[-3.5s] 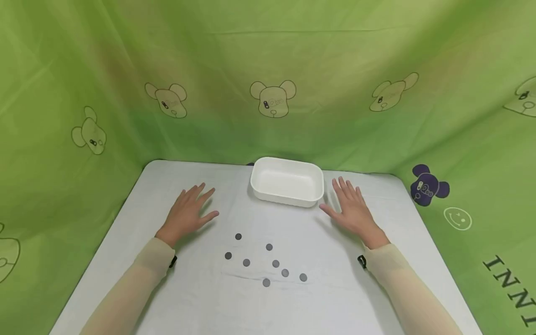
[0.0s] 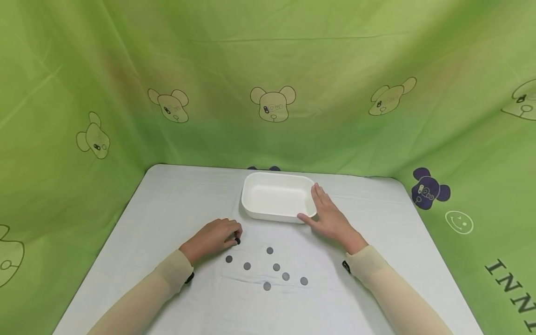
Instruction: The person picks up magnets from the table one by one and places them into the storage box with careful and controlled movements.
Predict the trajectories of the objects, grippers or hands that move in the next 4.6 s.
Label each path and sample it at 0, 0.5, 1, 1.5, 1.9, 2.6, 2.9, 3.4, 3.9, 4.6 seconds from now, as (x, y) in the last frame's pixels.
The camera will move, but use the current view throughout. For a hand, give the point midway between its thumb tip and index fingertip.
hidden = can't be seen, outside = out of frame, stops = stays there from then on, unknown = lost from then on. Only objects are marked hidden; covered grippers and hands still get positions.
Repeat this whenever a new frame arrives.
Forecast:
round dark gray magnet: (238, 241) (241, 231) (249, 208) (261, 199) (267, 196) stops
left hand: (252, 241) (254, 233) (262, 209) (273, 200) (280, 197) stops

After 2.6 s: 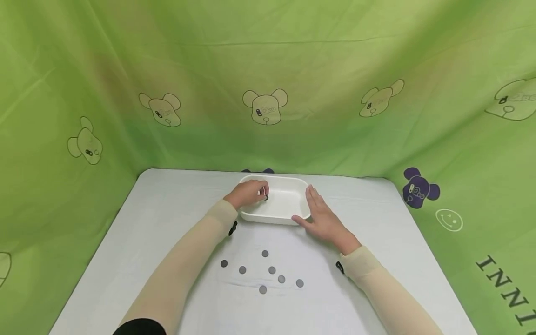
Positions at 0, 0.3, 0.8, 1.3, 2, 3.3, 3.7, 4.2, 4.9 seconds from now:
left hand: (280, 197) (280, 197) (279, 196) (278, 196) (276, 196) (277, 232) (280, 239) (281, 245) (281, 252)

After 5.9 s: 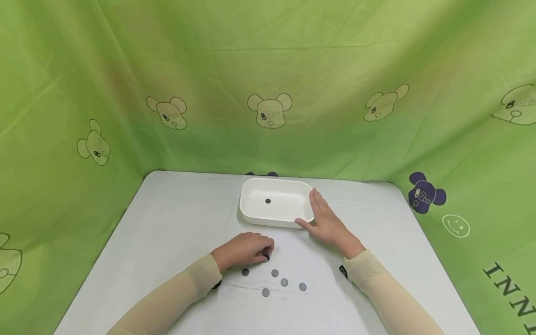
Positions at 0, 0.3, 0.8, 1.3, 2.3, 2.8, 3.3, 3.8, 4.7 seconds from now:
round dark gray magnet: (267, 257) (266, 251) (263, 231) (265, 212) (266, 205) stops
left hand: (281, 259) (280, 251) (278, 231) (279, 212) (280, 204) stops

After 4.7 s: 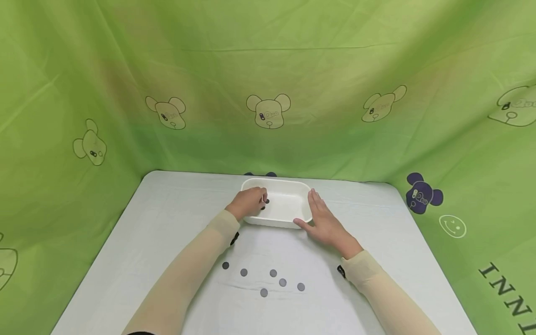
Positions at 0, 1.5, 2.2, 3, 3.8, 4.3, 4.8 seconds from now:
left hand: (279, 203) (252, 219) (242, 240) (239, 262) (240, 267) stops

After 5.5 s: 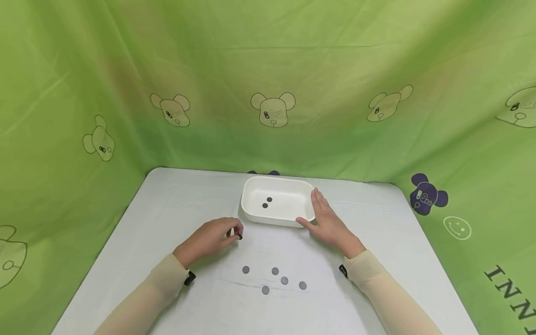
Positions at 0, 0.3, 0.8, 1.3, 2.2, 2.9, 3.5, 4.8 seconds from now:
round dark gray magnet: (240, 236) (247, 227) (254, 212) (261, 203) (269, 207) (273, 210) stops
left hand: (253, 238) (260, 228) (267, 212) (274, 203) (283, 207) (286, 210) (287, 210) (286, 206)

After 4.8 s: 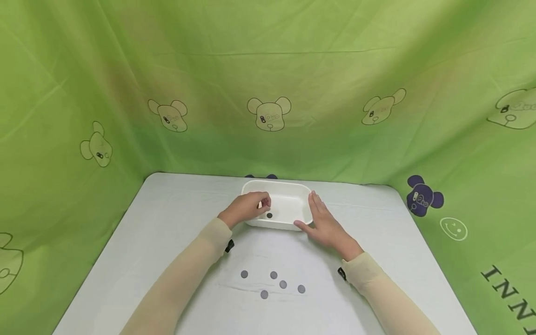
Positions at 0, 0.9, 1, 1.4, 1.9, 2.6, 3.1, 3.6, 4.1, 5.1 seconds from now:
round dark gray magnet: (245, 274) (245, 274) (245, 274) (245, 274) (245, 274) (245, 274) (245, 274) (245, 274) (244, 275) (249, 256)
left hand: (283, 209) (266, 224) (264, 227) (260, 240) (258, 256) (259, 271) (257, 274) (257, 274) (257, 276) (262, 256)

